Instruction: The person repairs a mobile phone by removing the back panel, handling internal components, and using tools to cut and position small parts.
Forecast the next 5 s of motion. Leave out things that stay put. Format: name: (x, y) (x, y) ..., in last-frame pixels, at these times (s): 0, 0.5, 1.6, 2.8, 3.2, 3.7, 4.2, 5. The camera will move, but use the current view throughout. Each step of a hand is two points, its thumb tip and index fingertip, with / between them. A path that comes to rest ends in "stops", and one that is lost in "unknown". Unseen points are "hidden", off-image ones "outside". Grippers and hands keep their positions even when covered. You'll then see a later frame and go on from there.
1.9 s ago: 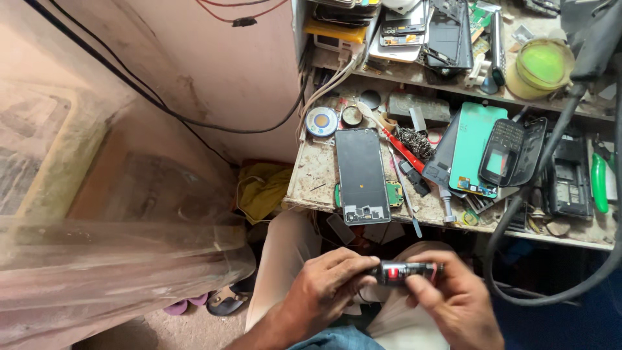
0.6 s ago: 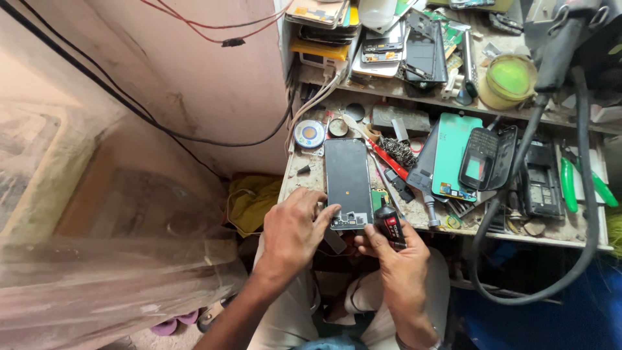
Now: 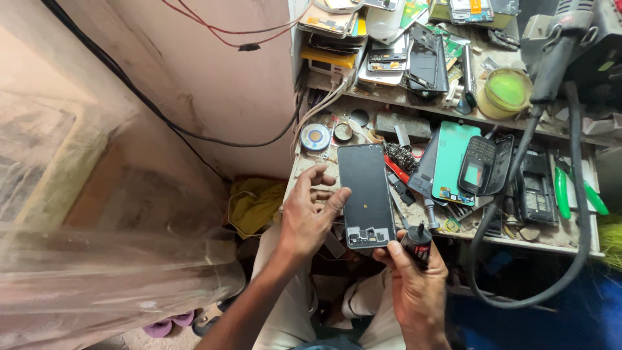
black smartphone with open back: (366, 196) (363, 262) (333, 333) (333, 334) (333, 338) stops
black and red glue tube: (418, 245) (427, 298) (366, 303) (373, 307) (359, 311) (392, 290) (362, 309) (361, 312)
left hand: (347, 191)/(326, 167) (356, 230)/(362, 222) (327, 302)/(327, 291) (327, 302)/(329, 289) (330, 305)/(329, 294) (331, 308)/(333, 295) stops
right hand: (393, 246)/(398, 235) (409, 305)/(410, 291) (358, 309)/(360, 304) (364, 312)/(364, 308) (352, 320)/(356, 305) (386, 296)/(386, 290) (356, 316)/(359, 309) (354, 318)/(359, 311)

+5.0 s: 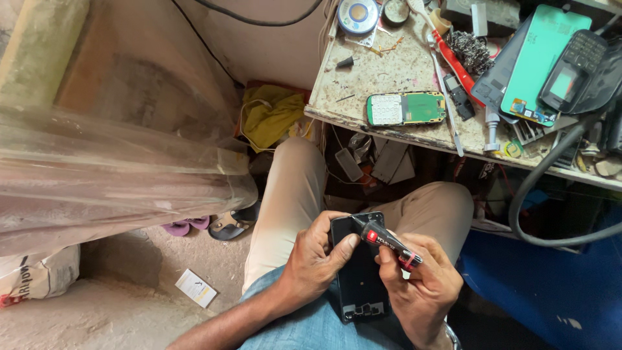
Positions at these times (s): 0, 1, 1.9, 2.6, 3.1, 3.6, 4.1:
black smartphone with open back: (361, 267) (361, 267) (321, 239) (301, 219) (304, 211) stops
black and red glue tube: (389, 243) (400, 242) (432, 175) (452, 170) (382, 181) (324, 163) (333, 154)
left hand: (356, 240)/(355, 226) (355, 240)/(354, 225) (309, 211)/(311, 201) (301, 200)/(290, 182) (330, 203)/(323, 170) (328, 194)/(327, 150) (342, 184)/(332, 137)
right hand: (381, 249)/(386, 242) (392, 246)/(393, 242) (446, 183)/(436, 164) (462, 181)/(444, 171) (390, 191)/(374, 176) (388, 137)/(391, 127) (380, 81)/(386, 72)

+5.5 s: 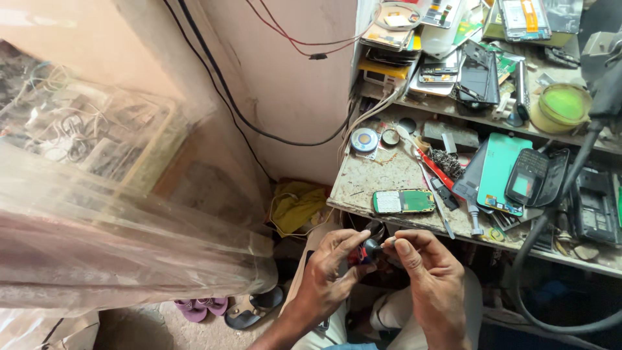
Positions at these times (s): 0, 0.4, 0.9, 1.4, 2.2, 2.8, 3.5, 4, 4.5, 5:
black smartphone with open back: (309, 264) (309, 264) (309, 264) (309, 264) (309, 264) (309, 264) (315, 277) (354, 318) (362, 332) (362, 332)
black and red glue tube: (363, 253) (368, 252) (372, 248) (577, 222) (551, 228) stops
small black glue cap: (384, 247) (379, 249) (369, 235) hidden hidden hidden hidden hidden hidden hidden
thin dark metal strip: (358, 192) (358, 192) (358, 192) (358, 189) (359, 184) (356, 183) (350, 247) (365, 263) (367, 277) (365, 281)
left hand: (366, 272)/(368, 232) (362, 270)/(370, 231) (377, 268)/(378, 236) (309, 249)/(293, 225) (353, 205)/(352, 186) (352, 203)/(350, 184) (321, 256)/(306, 244) (350, 289)/(354, 278) (361, 305)/(365, 280) (360, 303)/(366, 282)
right hand: (402, 245)/(397, 236) (384, 251)/(387, 246) (375, 280)/(386, 244) (562, 236)/(589, 244) (370, 185)/(372, 180) (366, 185)/(371, 182) (364, 256)/(365, 249) (377, 276)/(379, 267) (382, 290)/(383, 281) (381, 293)/(382, 282)

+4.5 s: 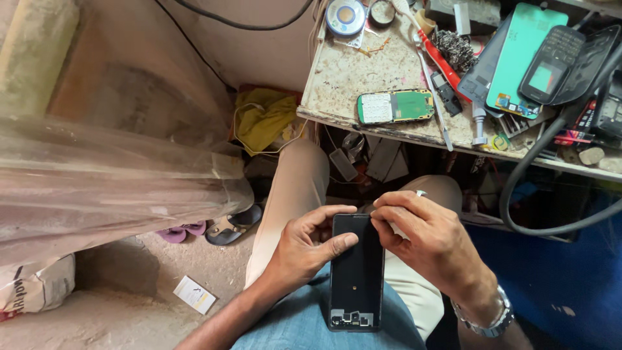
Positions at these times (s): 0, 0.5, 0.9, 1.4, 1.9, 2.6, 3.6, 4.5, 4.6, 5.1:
left hand: (352, 240)/(355, 213) (350, 239)/(356, 215) (349, 239)/(355, 216) (350, 240)/(356, 218) (350, 231)/(356, 224) (347, 228)/(352, 224) (346, 230)/(351, 226) (345, 231)/(351, 225) (346, 230)/(350, 226) (341, 226)/(349, 223)

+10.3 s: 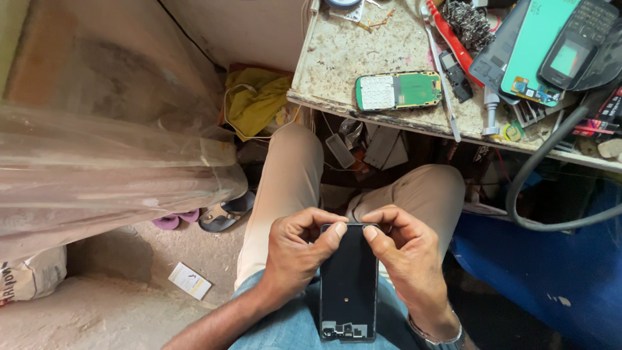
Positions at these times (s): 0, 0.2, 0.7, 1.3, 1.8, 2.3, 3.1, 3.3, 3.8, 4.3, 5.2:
left hand: (341, 228)/(343, 229) (340, 227)/(343, 228) (338, 220)/(340, 221) (339, 220)/(341, 223) (343, 230)/(342, 229) (343, 234)/(343, 230) (343, 235)/(341, 228) (340, 228)/(343, 229) (339, 226)/(341, 225) (342, 229)/(343, 229) (338, 244)/(344, 231)

